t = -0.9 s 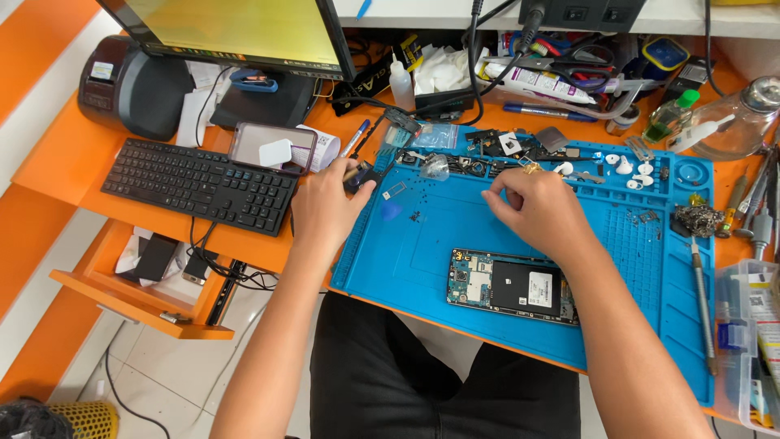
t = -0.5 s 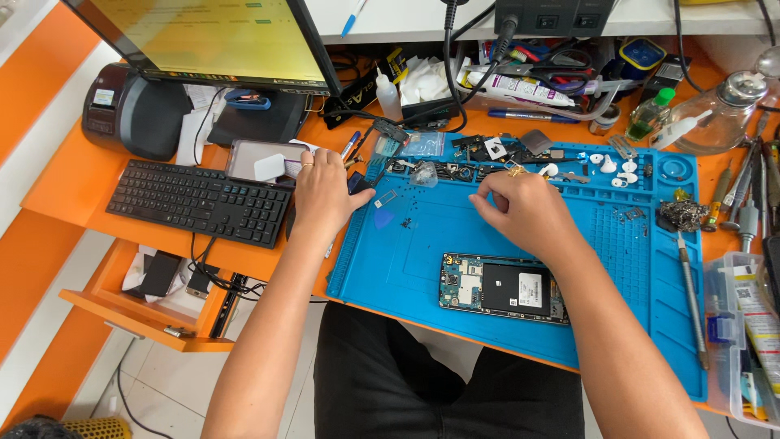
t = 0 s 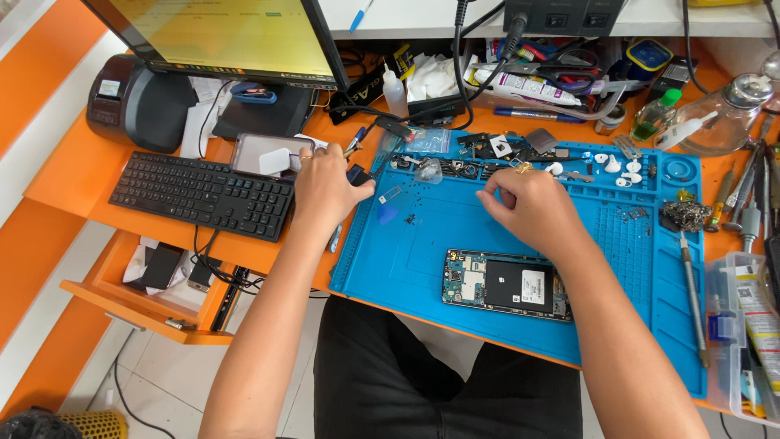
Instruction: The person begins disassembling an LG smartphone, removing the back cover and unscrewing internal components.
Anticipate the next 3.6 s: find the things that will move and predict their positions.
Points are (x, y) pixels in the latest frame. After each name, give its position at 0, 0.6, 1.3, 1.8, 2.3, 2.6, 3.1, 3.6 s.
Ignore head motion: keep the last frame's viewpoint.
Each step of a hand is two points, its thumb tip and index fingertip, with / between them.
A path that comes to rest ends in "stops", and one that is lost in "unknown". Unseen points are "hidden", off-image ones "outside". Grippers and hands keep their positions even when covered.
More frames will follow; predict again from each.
opened LG smartphone: (507, 285) (507, 285) (507, 285) (507, 285) (505, 295) (491, 245) (513, 195) (497, 201)
black plastic phone midframe cover: (375, 152) (468, 268) (496, 282) (494, 286) (498, 294) (477, 240) (504, 185) (488, 184)
small metal precision screwdriver: (349, 151) (424, 267) (464, 269) (422, 281) (430, 287) (405, 226) (454, 158) (447, 161)
left hand: (372, 190)/(343, 177) (429, 305)/(410, 284) (464, 311)/(452, 285) (444, 319)/(411, 300) (456, 320)/(428, 304) (448, 245)/(414, 252) (477, 155)/(470, 171) (479, 167)/(488, 155)
right hand: (489, 200)/(490, 205) (523, 166)/(525, 177) (524, 170)/(524, 179) (474, 268)/(482, 252) (463, 278)/(483, 282) (473, 220)/(482, 231) (542, 172)/(538, 165) (516, 183)/(507, 172)

